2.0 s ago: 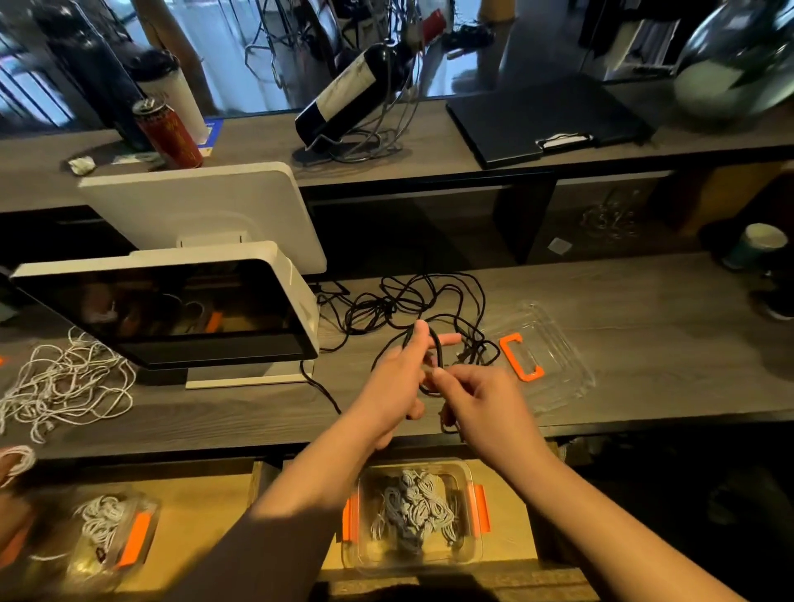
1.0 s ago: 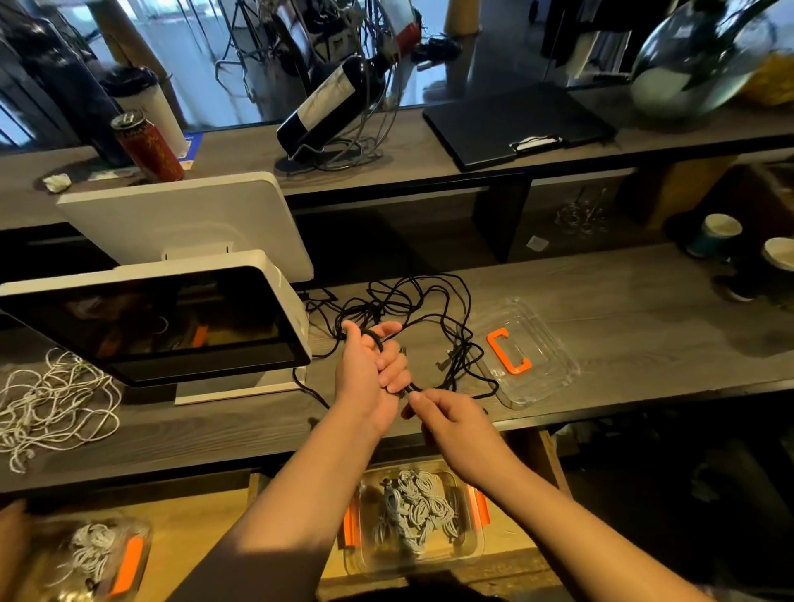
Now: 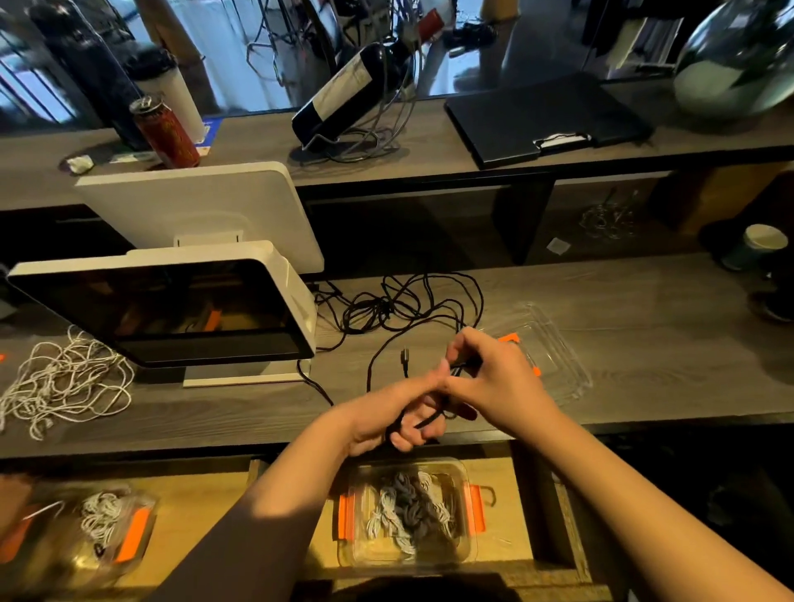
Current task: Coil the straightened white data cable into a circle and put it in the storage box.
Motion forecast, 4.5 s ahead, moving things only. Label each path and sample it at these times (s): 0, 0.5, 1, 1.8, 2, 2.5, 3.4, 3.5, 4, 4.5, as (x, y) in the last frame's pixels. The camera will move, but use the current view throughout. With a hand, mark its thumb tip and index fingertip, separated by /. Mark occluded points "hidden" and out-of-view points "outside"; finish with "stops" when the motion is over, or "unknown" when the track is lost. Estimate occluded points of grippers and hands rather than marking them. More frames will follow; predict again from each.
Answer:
black data cable: (413, 341) (426, 351) (418, 338) (425, 324) (424, 328) (427, 342) (418, 332) (409, 330) stops
left hand: (448, 361)/(465, 410) (437, 354)/(463, 369) (370, 310)/(413, 300) (422, 302)/(424, 309) (450, 336)/(454, 378) (458, 416)/(447, 438) (402, 312)/(438, 322) (374, 301)/(416, 319) (383, 297)/(416, 312) (401, 301)/(429, 335)
right hand: (427, 380)/(447, 363) (458, 352)/(459, 363) (456, 379)/(462, 408) (421, 455)/(421, 438) (430, 418)/(422, 413) (442, 391)/(458, 382) (491, 344)/(482, 317) (498, 339)/(480, 333) (442, 374)/(463, 352) (501, 347)/(494, 346)

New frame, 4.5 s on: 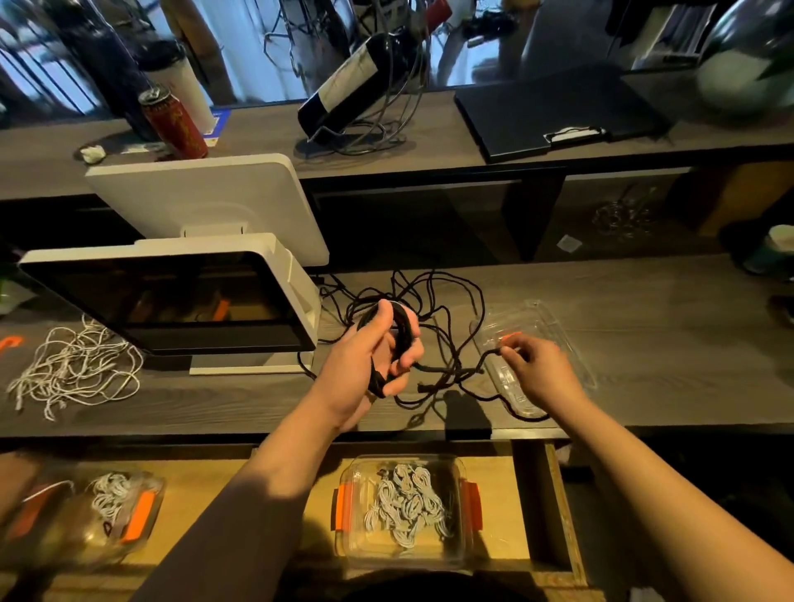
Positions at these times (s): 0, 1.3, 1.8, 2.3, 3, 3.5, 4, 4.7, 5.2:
black data cable: (404, 333) (411, 311) (411, 336) (420, 349) (413, 345) (416, 350) (410, 335) (415, 352) (392, 341)
left hand: (393, 298)/(421, 334) (327, 246)/(364, 249) (436, 350)/(435, 356) (450, 378)/(452, 374) (438, 376)/(449, 365) (439, 370)/(438, 384) (406, 353)/(403, 363) (425, 375)/(420, 371) (384, 306)/(414, 326)
right hand: (501, 347)/(494, 345) (393, 403)/(421, 415) (444, 374)/(428, 394) (455, 325)/(461, 384) (451, 323)/(453, 380) (434, 343)/(437, 393) (464, 337)/(465, 339) (483, 345)/(475, 346) (456, 340)/(445, 343)

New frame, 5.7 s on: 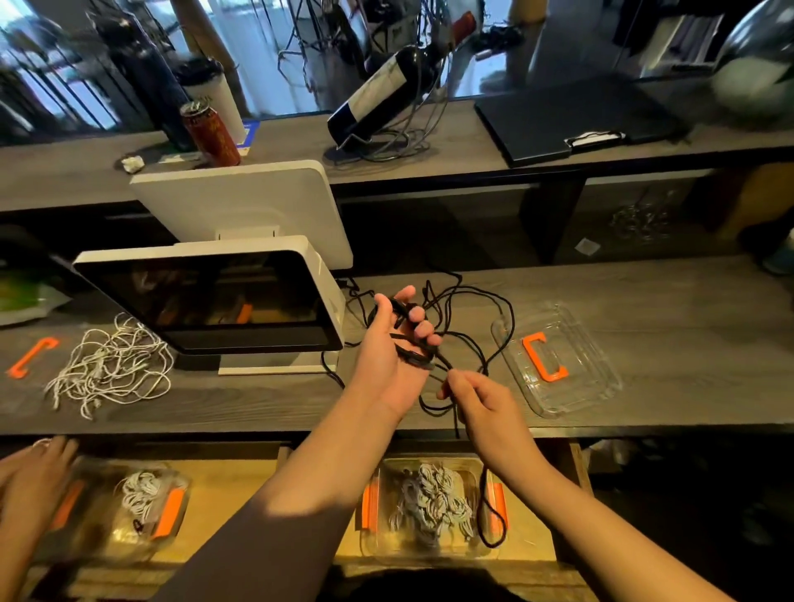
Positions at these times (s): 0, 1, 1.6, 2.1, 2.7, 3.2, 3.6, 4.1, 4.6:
black data cable: (419, 345) (406, 380) (438, 363) (466, 354) (428, 341) (446, 340) (456, 361) (453, 366) (444, 362)
left hand: (384, 295)/(420, 294) (410, 334)/(447, 414) (460, 357)/(483, 368) (452, 310)/(491, 303) (374, 312)/(404, 306) (458, 326)/(451, 339) (528, 409)/(499, 428) (461, 374)/(463, 390) (460, 360)/(480, 337)
right hand: (451, 371)/(441, 399) (404, 369)/(425, 369) (485, 362)/(496, 391) (510, 365)/(510, 410) (449, 427)/(443, 437) (462, 425)/(444, 412) (486, 400)/(483, 385) (499, 363)/(486, 346) (509, 345)/(479, 334)

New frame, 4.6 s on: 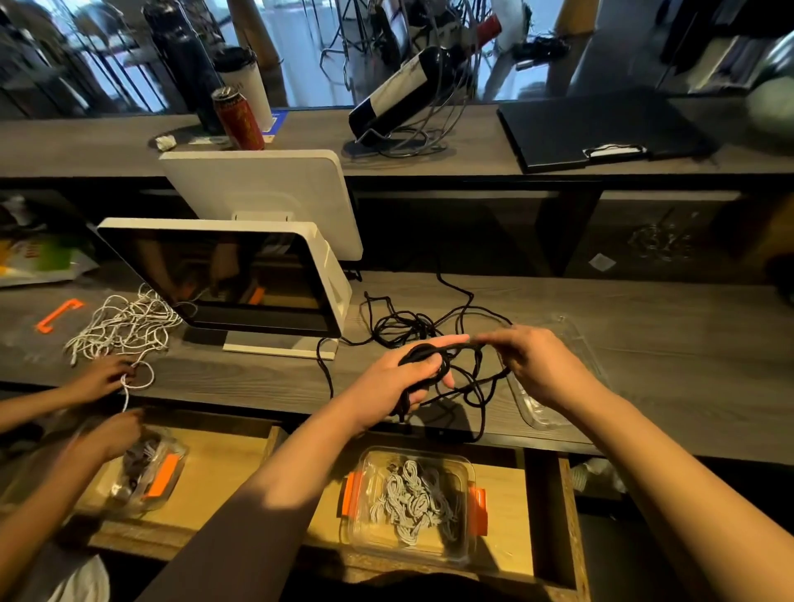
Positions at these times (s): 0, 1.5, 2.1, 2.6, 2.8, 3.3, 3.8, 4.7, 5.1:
black data cable: (429, 355) (446, 321) (449, 333) (446, 334) (439, 340) (433, 335) (425, 328) (414, 323) (415, 336)
left hand: (442, 353)/(465, 333) (464, 311)/(461, 305) (452, 337)/(463, 318) (468, 341)/(467, 325) (466, 332)/(459, 308) (465, 306)/(458, 300) (456, 308)/(444, 292) (381, 258)/(419, 266) (361, 248)/(388, 255)
right hand: (497, 346)/(469, 332) (469, 327)/(451, 358) (478, 344)/(456, 305) (461, 346)/(449, 354) (459, 335)/(447, 335) (456, 331)/(466, 297) (432, 346)/(447, 360) (436, 352)/(429, 374) (442, 376)/(446, 388)

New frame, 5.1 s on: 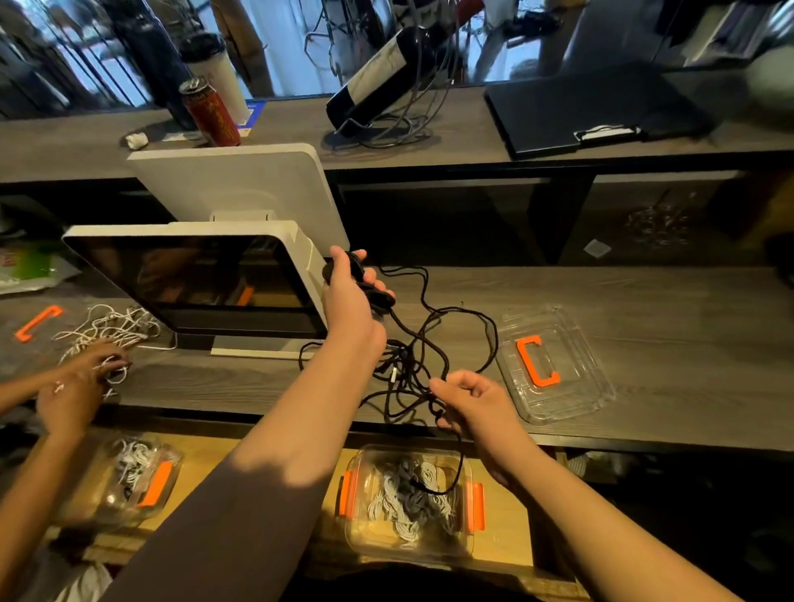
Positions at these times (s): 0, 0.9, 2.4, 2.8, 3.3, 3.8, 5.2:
black data cable: (399, 341) (405, 364) (394, 340) (399, 338) (412, 390) (421, 392) (455, 392)
left hand: (339, 250)/(368, 255) (411, 272)/(431, 338) (358, 278)/(394, 269) (353, 267)/(384, 264) (365, 279)/(374, 286) (395, 277)/(392, 277) (480, 373)/(489, 387)
right hand: (429, 382)/(434, 395) (406, 353)/(393, 339) (450, 358)/(432, 383) (428, 384)/(410, 412) (441, 399)/(432, 427) (477, 373)/(464, 385) (479, 331)/(486, 342)

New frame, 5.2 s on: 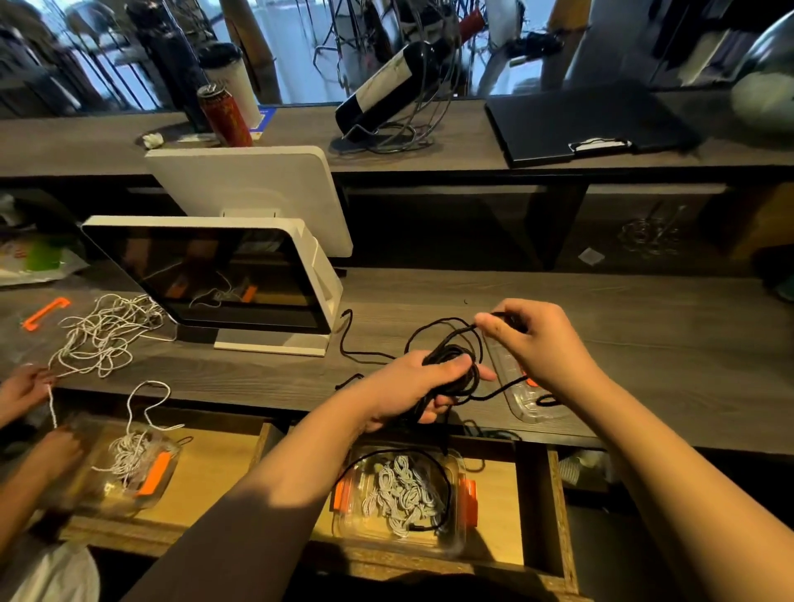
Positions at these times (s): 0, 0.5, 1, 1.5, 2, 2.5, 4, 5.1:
black data cable: (449, 377) (426, 349) (401, 344) (401, 380) (443, 395) (447, 363) (426, 329) (422, 355)
left hand: (472, 359)/(481, 374) (422, 292)/(436, 306) (365, 278)/(394, 288) (381, 278)/(381, 283) (447, 332)/(458, 403) (460, 342)/(467, 353) (417, 275)/(450, 287) (445, 297)/(443, 309)
right hand: (472, 319)/(479, 331) (467, 338)/(465, 359) (425, 391)/(424, 414) (419, 423)/(427, 439) (463, 342)/(467, 356) (478, 340)/(491, 347) (450, 361)/(438, 343) (408, 409)/(400, 407)

